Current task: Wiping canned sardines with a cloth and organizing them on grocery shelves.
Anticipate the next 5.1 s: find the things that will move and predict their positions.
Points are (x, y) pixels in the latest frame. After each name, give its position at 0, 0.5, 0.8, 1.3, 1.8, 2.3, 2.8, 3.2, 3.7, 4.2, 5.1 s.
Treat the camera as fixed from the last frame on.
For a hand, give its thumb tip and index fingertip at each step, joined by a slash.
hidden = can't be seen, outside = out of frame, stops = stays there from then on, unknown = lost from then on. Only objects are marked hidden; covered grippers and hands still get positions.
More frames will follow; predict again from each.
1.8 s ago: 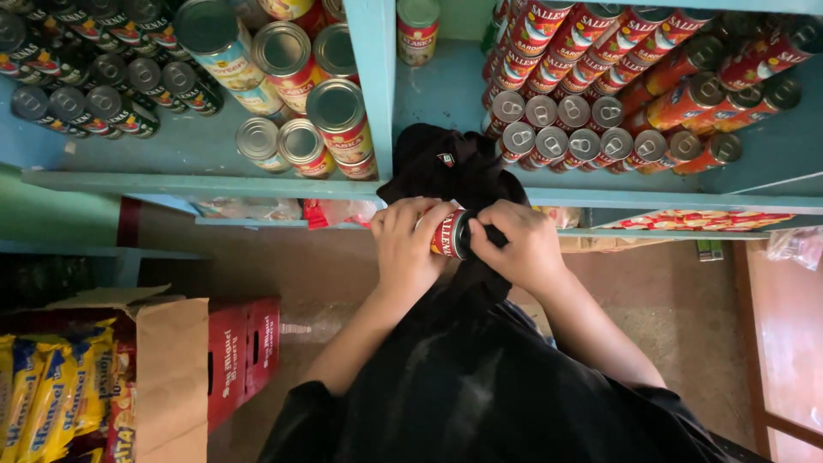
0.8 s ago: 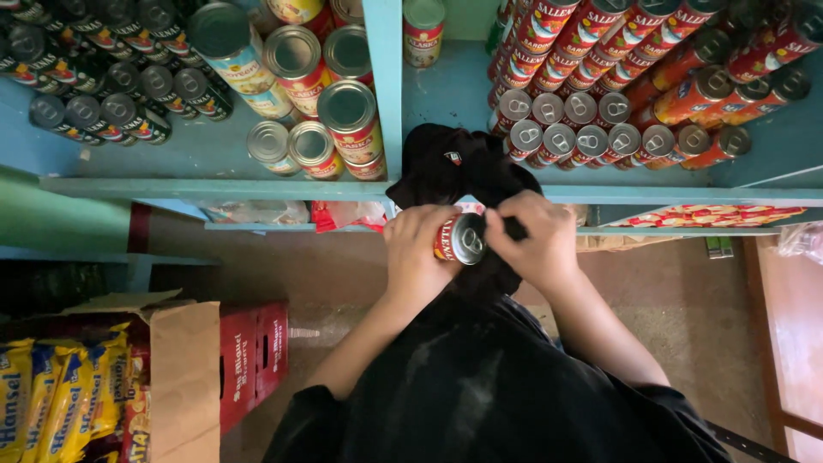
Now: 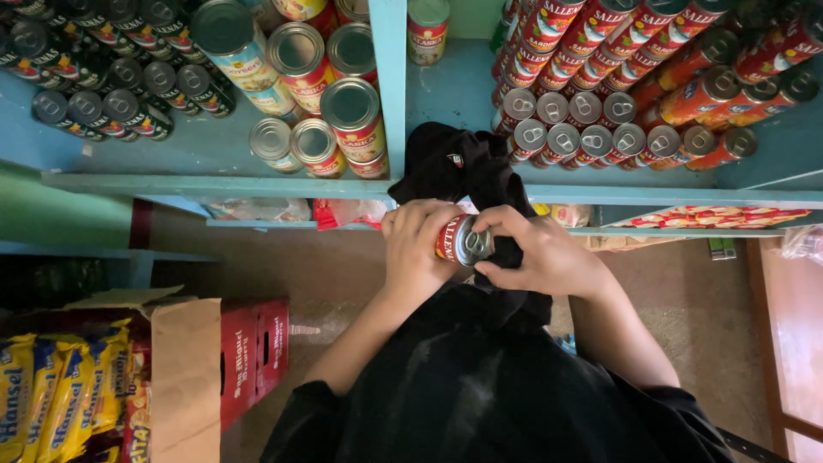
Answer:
red sardine can: (458, 239) (460, 237) (461, 238) (458, 237) (458, 233) (459, 229) (470, 206) (465, 202) (488, 238) (490, 223) (476, 214)
black cloth: (469, 183) (475, 181) (476, 173) (472, 180) (475, 176) (470, 173) (471, 162) (470, 157) (478, 166) (473, 161) (471, 153)
left hand: (468, 240)/(463, 208) (470, 243)/(467, 212) (469, 239)/(465, 209) (470, 242)/(470, 208) (466, 241)/(470, 208) (470, 242)/(472, 205) (452, 187)/(471, 181) (451, 188)/(460, 181) (477, 213)/(491, 202) (488, 219)/(482, 188) (477, 202)/(470, 178)
right hand: (486, 269)/(482, 225) (497, 217)/(503, 208) (513, 196)/(521, 195) (483, 245)/(493, 231) (495, 211)/(504, 207) (479, 230)/(487, 228) (473, 222)/(483, 215) (461, 226)/(469, 227) (522, 180)/(527, 184) (525, 190)/(520, 197) (511, 194)/(511, 197)

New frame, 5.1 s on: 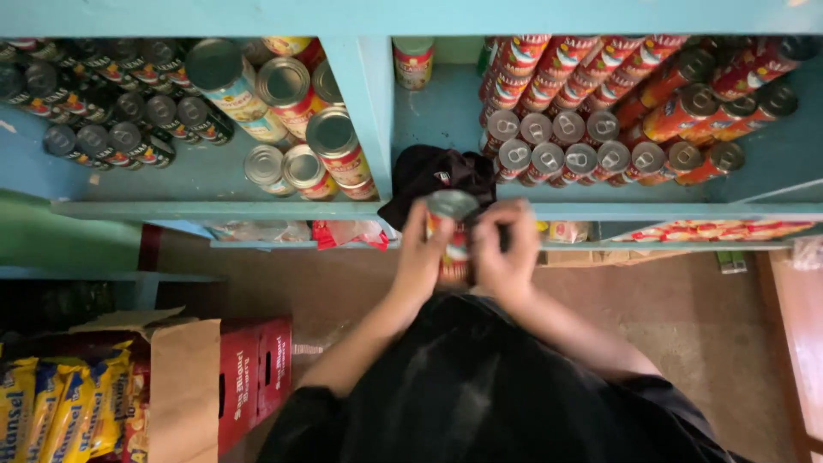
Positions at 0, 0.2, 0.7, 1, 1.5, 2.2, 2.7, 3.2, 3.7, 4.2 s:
red sardine can: (451, 237) (452, 228) (441, 233) (427, 236) (420, 225) (441, 235) (425, 217) (453, 231) (434, 223) (441, 221)
left hand: (451, 225)/(445, 201) (424, 203)/(442, 178) (436, 212)/(426, 190) (386, 191)/(422, 199) (373, 189)/(414, 191) (425, 210)/(420, 187) (399, 200)/(402, 177) (440, 211)/(447, 183) (400, 198)/(418, 179) (422, 202)/(426, 178)
right hand: (483, 217)/(483, 219) (494, 193)/(498, 192) (467, 208)/(469, 210) (439, 239)/(449, 229) (434, 233)/(439, 222) (464, 202)/(468, 192) (437, 235)/(443, 227) (469, 195)/(473, 189) (451, 222)/(455, 220) (452, 225)/(459, 216)

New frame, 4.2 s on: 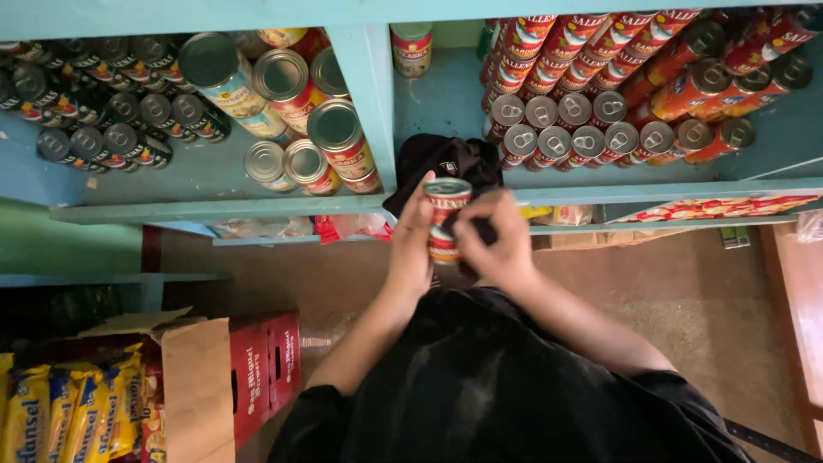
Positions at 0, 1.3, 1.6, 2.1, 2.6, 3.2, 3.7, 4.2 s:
red sardine can: (446, 220) (449, 231) (464, 248) (436, 226) (442, 217) (442, 212) (447, 219) (457, 234)
black cloth: (450, 170) (453, 175) (453, 186) (450, 180) (463, 178) (471, 183) (457, 175) (455, 180)
left hand: (426, 202)/(429, 176) (467, 228)/(427, 181) (445, 238)/(440, 197) (457, 222)/(417, 189) (439, 220)/(427, 204) (414, 200)/(412, 177) (447, 224)/(428, 193) (453, 233)/(438, 196)
right hand: (458, 224)/(464, 215) (488, 204)/(488, 195) (494, 195)/(498, 184) (469, 205)/(470, 198) (461, 235)/(472, 226) (458, 234)/(470, 219) (473, 218)/(479, 210) (495, 199)/(494, 188)

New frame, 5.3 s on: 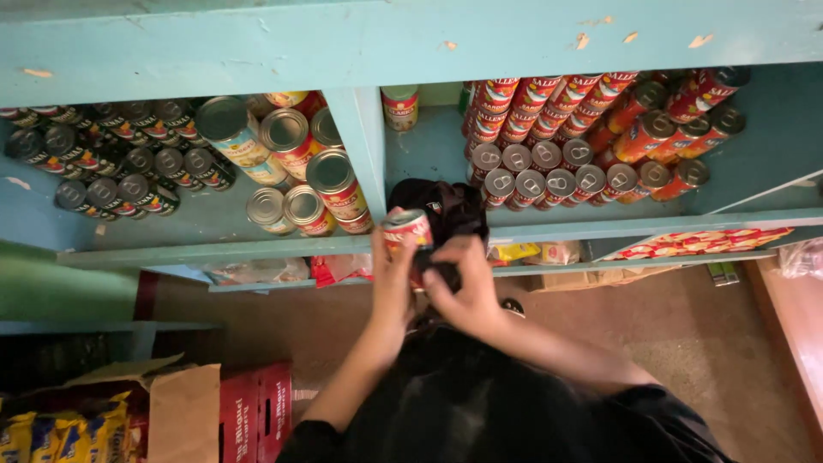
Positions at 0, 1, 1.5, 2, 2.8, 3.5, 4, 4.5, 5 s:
red sardine can: (409, 244) (418, 249) (422, 263) (424, 252) (414, 232) (412, 235) (445, 262) (414, 247) (440, 265)
black cloth: (444, 217) (441, 212) (431, 207) (437, 207) (444, 211) (443, 214) (429, 211) (438, 214) (424, 212)
left hand: (412, 234)/(392, 210) (396, 233)/(404, 203) (436, 262)/(402, 225) (430, 241)/(408, 214) (389, 220)/(399, 202) (411, 222)/(386, 208) (437, 257)/(416, 223) (411, 237)/(400, 226) (426, 243)/(421, 244)
right hand: (427, 274)/(436, 258) (436, 267)/(444, 256) (456, 231)/(453, 221) (457, 244)/(456, 232) (424, 265)/(434, 249) (425, 275)/(433, 256) (476, 213)/(474, 202) (430, 268)/(432, 253) (464, 218)/(464, 208)

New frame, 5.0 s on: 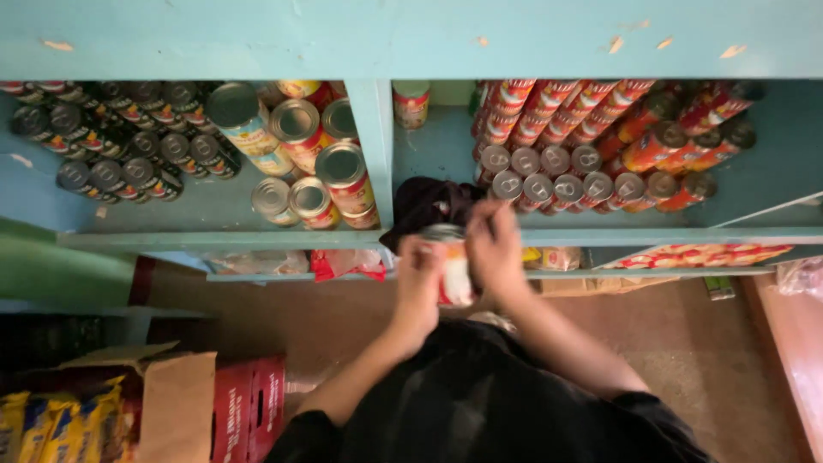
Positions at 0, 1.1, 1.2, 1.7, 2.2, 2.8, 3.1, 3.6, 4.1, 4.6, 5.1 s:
red sardine can: (450, 265) (461, 259) (429, 241) (438, 262) (441, 253) (459, 261) (456, 269) (423, 238) (427, 243) (450, 261) (425, 242)
black cloth: (436, 211) (441, 206) (451, 208) (446, 212) (447, 206) (446, 211) (440, 209) (453, 204) (447, 202) (439, 206) (456, 211)
left hand: (437, 243)/(432, 243) (471, 250)/(456, 230) (404, 205)/(420, 207) (427, 239)/(425, 237) (456, 241)/(423, 206) (439, 246)/(436, 218) (461, 254)/(446, 236) (428, 230)/(406, 211) (402, 213)/(422, 207) (432, 255)/(442, 252) (426, 228)/(417, 209)
right hand: (476, 219)/(476, 208) (489, 210)/(489, 197) (460, 245)/(459, 232) (458, 252)/(464, 238) (471, 231)/(472, 218) (489, 217)/(491, 207) (488, 218)/(488, 210) (456, 247)/(455, 238) (454, 230)/(457, 215) (486, 218)/(480, 208) (447, 252)/(456, 235)

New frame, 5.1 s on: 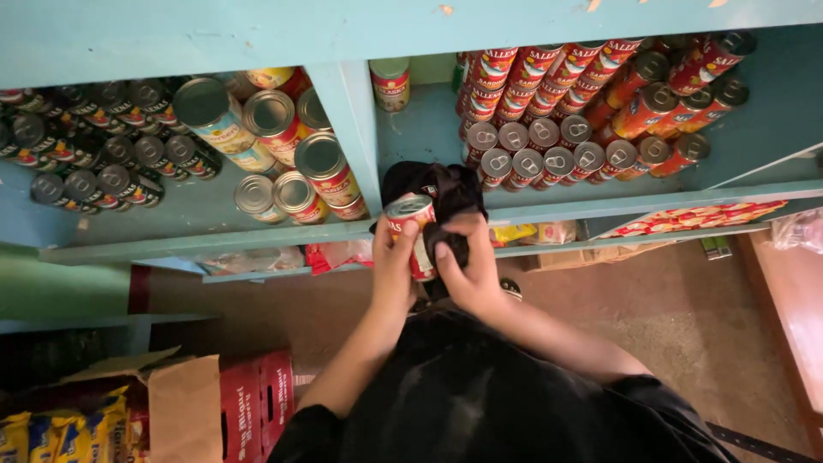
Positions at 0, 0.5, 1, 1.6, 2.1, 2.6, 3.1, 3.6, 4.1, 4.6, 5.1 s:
red sardine can: (414, 235) (443, 263) (435, 246) (415, 273) (482, 289) (431, 291) (406, 252) (405, 269) (412, 280) (404, 270) (397, 267)
black cloth: (442, 202) (425, 203) (438, 202) (437, 212) (428, 214) (441, 215) (447, 209) (434, 208) (425, 210) (424, 207) (433, 208)
left hand: (414, 221)/(403, 203) (461, 250)/(438, 226) (435, 253)/(421, 203) (399, 241)/(416, 247) (504, 320)/(499, 307) (418, 248)/(434, 256) (367, 225)/(380, 229) (368, 251)/(382, 256) (371, 259)/(386, 265) (370, 248)/(382, 259) (358, 250)/(373, 257)
right hand: (438, 244)/(445, 226) (471, 205)/(466, 198) (478, 208)/(475, 198) (447, 281)/(449, 259) (482, 205)/(465, 204) (472, 286)/(473, 256) (430, 276)/(441, 271) (443, 238)/(454, 246) (447, 238)/(452, 244) (434, 252)/(446, 256) (430, 271)/(440, 280)

